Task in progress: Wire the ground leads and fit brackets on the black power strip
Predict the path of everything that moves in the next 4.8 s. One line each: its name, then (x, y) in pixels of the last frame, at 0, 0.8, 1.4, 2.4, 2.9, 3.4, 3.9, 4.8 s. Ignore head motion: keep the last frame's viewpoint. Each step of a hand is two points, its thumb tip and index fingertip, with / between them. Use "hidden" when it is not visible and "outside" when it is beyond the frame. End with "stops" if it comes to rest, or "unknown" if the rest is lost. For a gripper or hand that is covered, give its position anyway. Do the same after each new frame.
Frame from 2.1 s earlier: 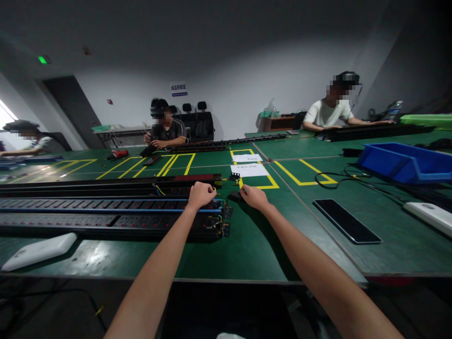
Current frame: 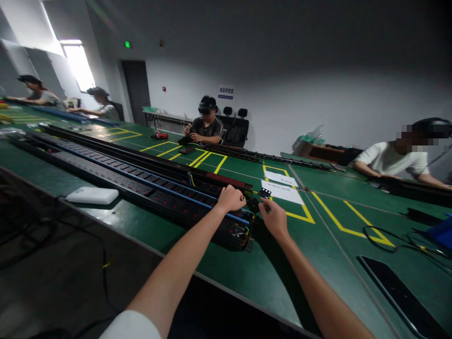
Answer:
left hand: (244, 201)/(242, 202) (244, 200)/(243, 201) (245, 200)/(242, 201) (246, 194)/(241, 200) (247, 193)/(241, 199) (247, 192)/(241, 198) (247, 191)/(241, 198) (248, 196)/(245, 194)
right hand: (261, 204)/(260, 199) (264, 200)/(255, 209) (257, 202)/(250, 206) (257, 201)/(248, 202) (254, 201)/(244, 200) (254, 200)/(244, 198) (260, 198)/(250, 199) (253, 201)/(246, 207)

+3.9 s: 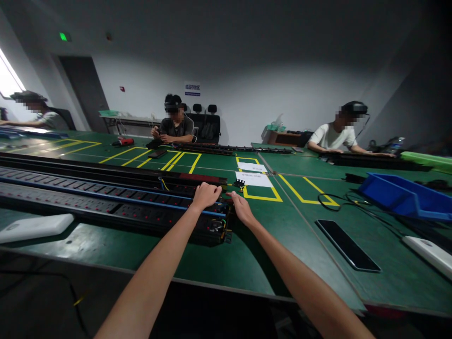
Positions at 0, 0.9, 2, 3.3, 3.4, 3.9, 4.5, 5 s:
left hand: (221, 187)/(217, 194) (223, 192)/(220, 190) (222, 196)/(221, 192) (223, 195)/(221, 189) stops
right hand: (233, 191)/(225, 194) (227, 196)/(222, 203) (227, 197)/(221, 195) stops

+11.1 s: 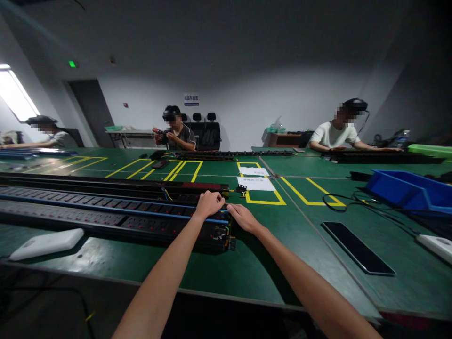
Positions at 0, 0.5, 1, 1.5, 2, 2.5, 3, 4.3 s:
black end bracket: (227, 210) (229, 211) (229, 205) (230, 206) (235, 222) stops
right hand: (228, 206)/(223, 206) (228, 206)/(224, 205) (229, 203)/(227, 196) (232, 200)/(226, 197) (252, 198)/(254, 189) (247, 203)/(251, 199) (248, 203)/(251, 200) (246, 204)/(241, 197)

